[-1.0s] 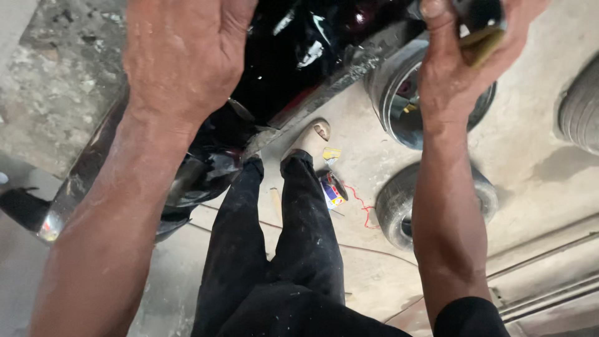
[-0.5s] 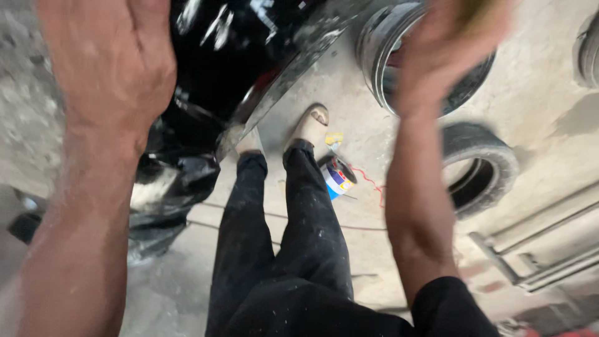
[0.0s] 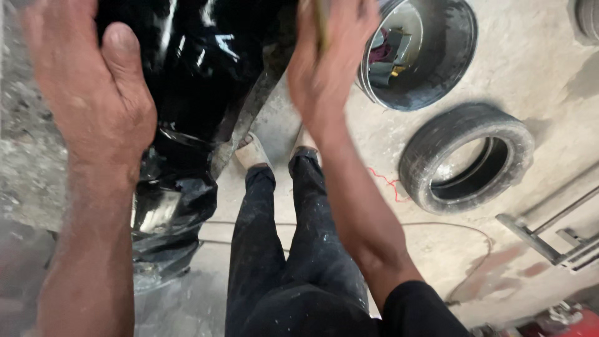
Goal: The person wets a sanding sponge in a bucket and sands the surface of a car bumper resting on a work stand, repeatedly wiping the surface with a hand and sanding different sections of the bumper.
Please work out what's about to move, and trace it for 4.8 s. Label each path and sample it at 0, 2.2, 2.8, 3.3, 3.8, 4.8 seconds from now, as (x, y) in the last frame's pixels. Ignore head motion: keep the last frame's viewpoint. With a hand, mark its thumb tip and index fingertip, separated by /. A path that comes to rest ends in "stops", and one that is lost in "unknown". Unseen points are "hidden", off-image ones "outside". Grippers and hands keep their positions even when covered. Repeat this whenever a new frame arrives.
yellow and grey sanding sponge: (321, 23) hidden outside outside outside hidden
left hand: (121, 47)/outside (124, 32)/outside (128, 25)/outside (137, 17)/outside (152, 18)/outside (156, 16)/outside

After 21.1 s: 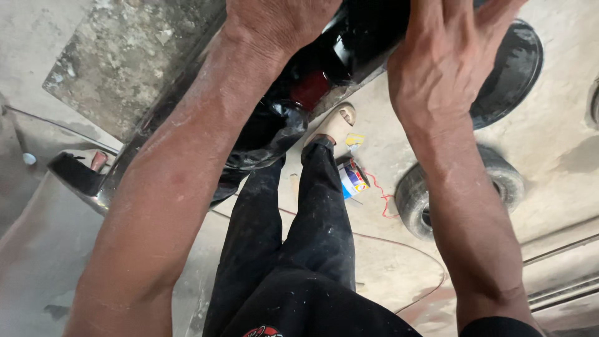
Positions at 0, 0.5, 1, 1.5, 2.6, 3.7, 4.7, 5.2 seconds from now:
yellow and grey sanding sponge: hidden (412, 6) outside outside outside outside outside outside

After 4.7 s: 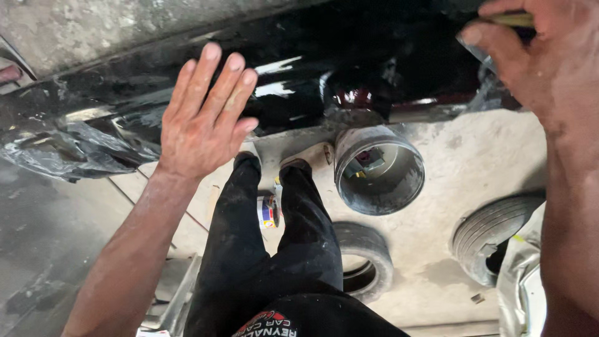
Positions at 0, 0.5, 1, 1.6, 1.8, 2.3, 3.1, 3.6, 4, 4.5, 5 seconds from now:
yellow and grey sanding sponge: (505, 26) (327, 45) (318, 52) (256, 69) (285, 55) (193, 79) (159, 67) (119, 80) (82, 84) (30, 99) (20, 106)
left hand: (261, 120)/(257, 70) (253, 117)/(247, 71) (252, 123)/(241, 74) (109, 139)/(90, 103) (109, 140)/(94, 103) (126, 134)/(100, 99) (188, 162)/(133, 137) (198, 157)/(151, 130) (199, 151)/(164, 122) (200, 144)/(172, 113) (197, 147)/(168, 115)
right hand: (471, 50)/(479, 32) (322, 64)/(342, 49) (332, 75)/(346, 60) (266, 84)/(278, 69) (272, 78)/(282, 66) (197, 95)/(199, 84) (161, 79)/(155, 69) (121, 91)/(116, 81) (83, 91)/(76, 83) (38, 110)/(26, 97) (33, 119)/(25, 107)

